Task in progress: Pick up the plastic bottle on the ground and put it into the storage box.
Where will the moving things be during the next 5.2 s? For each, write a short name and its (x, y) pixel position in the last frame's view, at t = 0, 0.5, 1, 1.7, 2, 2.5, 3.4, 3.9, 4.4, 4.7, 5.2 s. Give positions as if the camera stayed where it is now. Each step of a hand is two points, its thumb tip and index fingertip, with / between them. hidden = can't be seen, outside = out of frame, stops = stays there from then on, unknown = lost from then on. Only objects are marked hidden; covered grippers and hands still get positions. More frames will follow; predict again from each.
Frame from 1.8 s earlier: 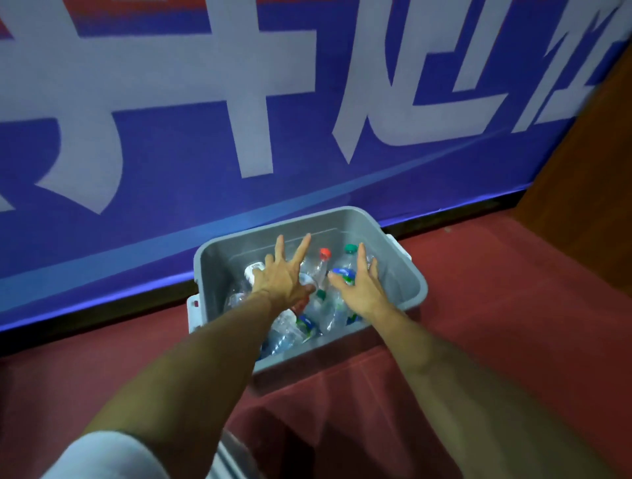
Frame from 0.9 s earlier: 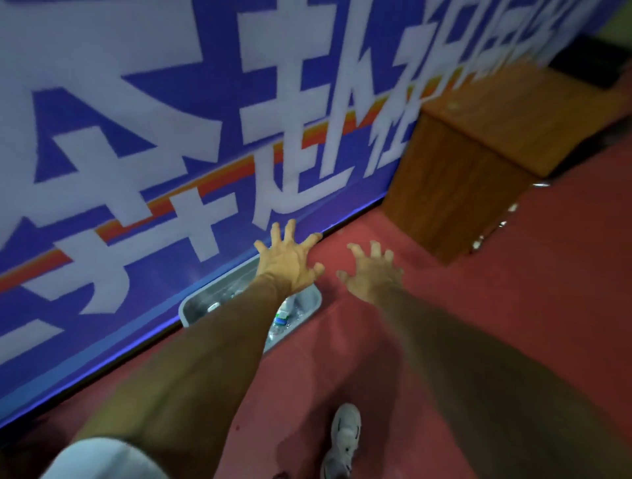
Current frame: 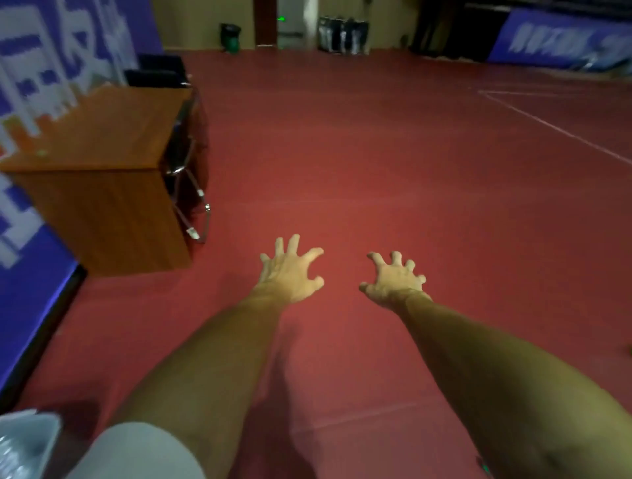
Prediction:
clear bottle with green cap and blue-green label: hidden outside outside outside outside outside outside (529, 473) stops
left hand: (319, 277)/(321, 248) (534, 275)/(542, 249) (628, 287)/outside outside outside (568, 463)/(576, 447) outside outside/(552, 473) stops
right hand: (359, 282)/(370, 252) (573, 299)/(594, 277) outside outside outside (580, 473)/(597, 464) outside outside outside outside outside

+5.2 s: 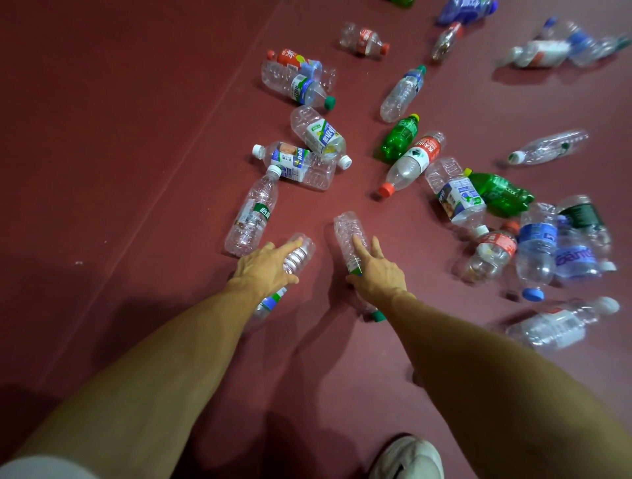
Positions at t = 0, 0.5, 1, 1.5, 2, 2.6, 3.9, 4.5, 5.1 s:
clear bottle with green cap and blue-green label: (279, 279) (275, 260) hidden hidden hidden hidden hidden hidden hidden
clear ribbed bottle with green cap and green label: (358, 265) (343, 255) outside hidden hidden hidden hidden hidden hidden
left hand: (299, 274)/(298, 235) (296, 258)/(298, 215) unknown
right hand: (351, 276)/(354, 233) (331, 260)/(333, 220) outside unknown

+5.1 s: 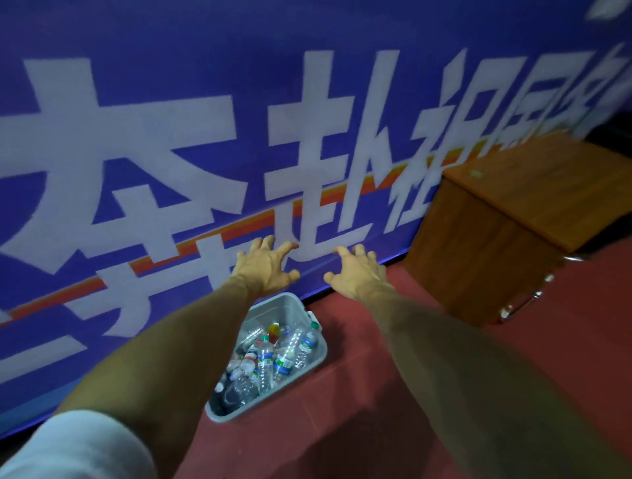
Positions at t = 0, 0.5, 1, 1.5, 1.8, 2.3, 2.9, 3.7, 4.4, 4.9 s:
left hand: (298, 271)/(295, 241) (507, 317)/(522, 287) outside unknown
right hand: (326, 272)/(337, 248) (560, 374)/(602, 352) unknown

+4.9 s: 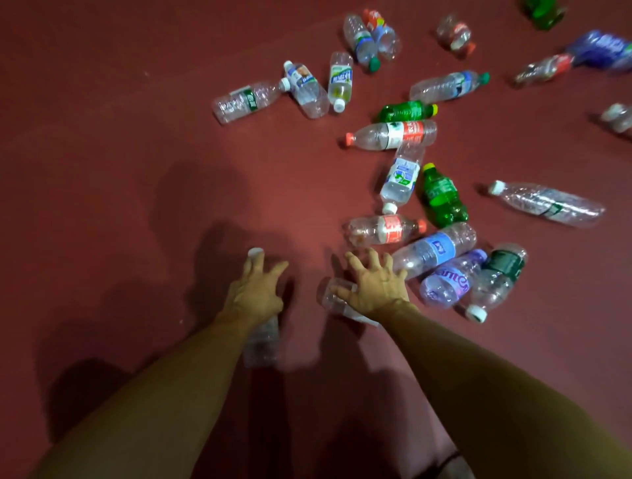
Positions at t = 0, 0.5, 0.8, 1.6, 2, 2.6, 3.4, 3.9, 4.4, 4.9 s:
clear bottle with white cap and red-white label: (260, 311) (266, 293) (271, 295) (271, 309) (268, 310) (269, 309) hidden hidden hidden hidden
clear bottle with white cap and red-white label: (357, 304) (357, 305) (353, 311) (356, 299) (351, 300) (348, 294) hidden hidden hidden hidden
left hand: (278, 299)/(286, 257) (279, 304)/(279, 256) (281, 307)/(287, 259) (281, 320)/(289, 274) (283, 323)/(287, 276) (286, 322)/(287, 272) unknown
right hand: (333, 287)/(347, 251) (333, 287)/(337, 271) (323, 305)/(329, 273) (335, 327)/(322, 271) (333, 305)/(332, 258) (330, 306)/(332, 254) unknown

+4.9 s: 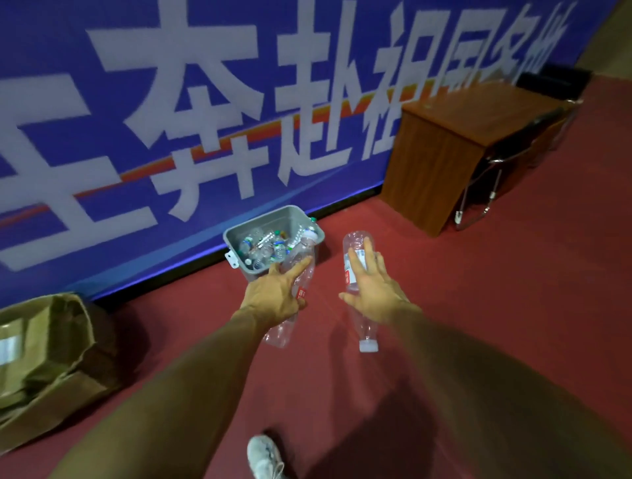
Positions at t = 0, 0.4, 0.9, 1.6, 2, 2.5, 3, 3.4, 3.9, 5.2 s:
clear bottle with white cap and red-white label: (291, 291) (251, 198) (262, 153) (264, 172) (261, 185) (261, 185) hidden hidden hidden hidden
clear bottle with white cap and red-white label: (362, 289) (305, 207) (296, 166) (284, 180) (282, 199) (282, 199) hidden hidden hidden hidden
left hand: (306, 297)/(308, 252) (265, 213)/(264, 183) (267, 170)/(263, 151) (269, 184)/(266, 169) (265, 194)/(261, 178) (282, 142)/(281, 130) (346, 152)/(360, 137) (427, 252)/(460, 243) outside unknown
right hand: (341, 292)/(351, 245) (290, 209)/(298, 178) (284, 168)/(291, 145) (276, 184)/(283, 167) (280, 190)/(286, 177) (297, 146)/(304, 135) (358, 165)/(383, 155) (439, 290)/(489, 291) outside unknown

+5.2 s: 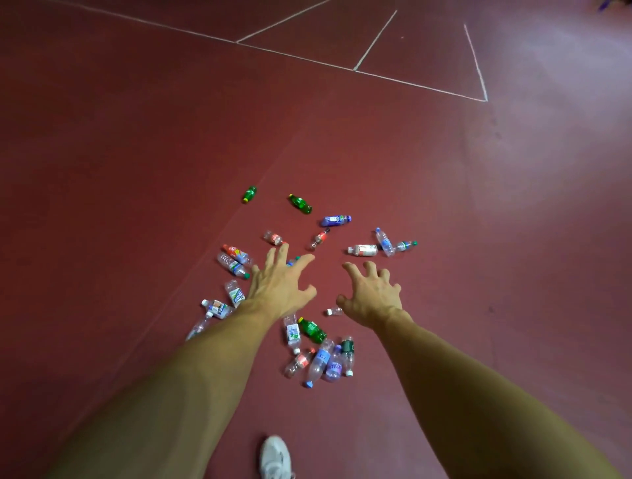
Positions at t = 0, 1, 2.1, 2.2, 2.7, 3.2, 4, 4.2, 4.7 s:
clear bottle with blue cap and blue label: (319, 362) (319, 362) (319, 362) (319, 362) (319, 362) (319, 362) (325, 350) stops
left hand: (310, 285)/(310, 251) (331, 242)/(322, 225) (310, 355)/(300, 337) (311, 355)/(300, 338) (310, 350)/(298, 333) (320, 359)/(306, 337) (314, 362)/(298, 342) stops
right hand: (337, 296)/(345, 260) (344, 253)/(338, 233) (313, 338)/(311, 323) (314, 339)/(311, 324) (318, 340)/(313, 324) (320, 348)/(314, 328) (317, 344)/(314, 324) (318, 354)/(309, 331) (321, 355)/(312, 334)

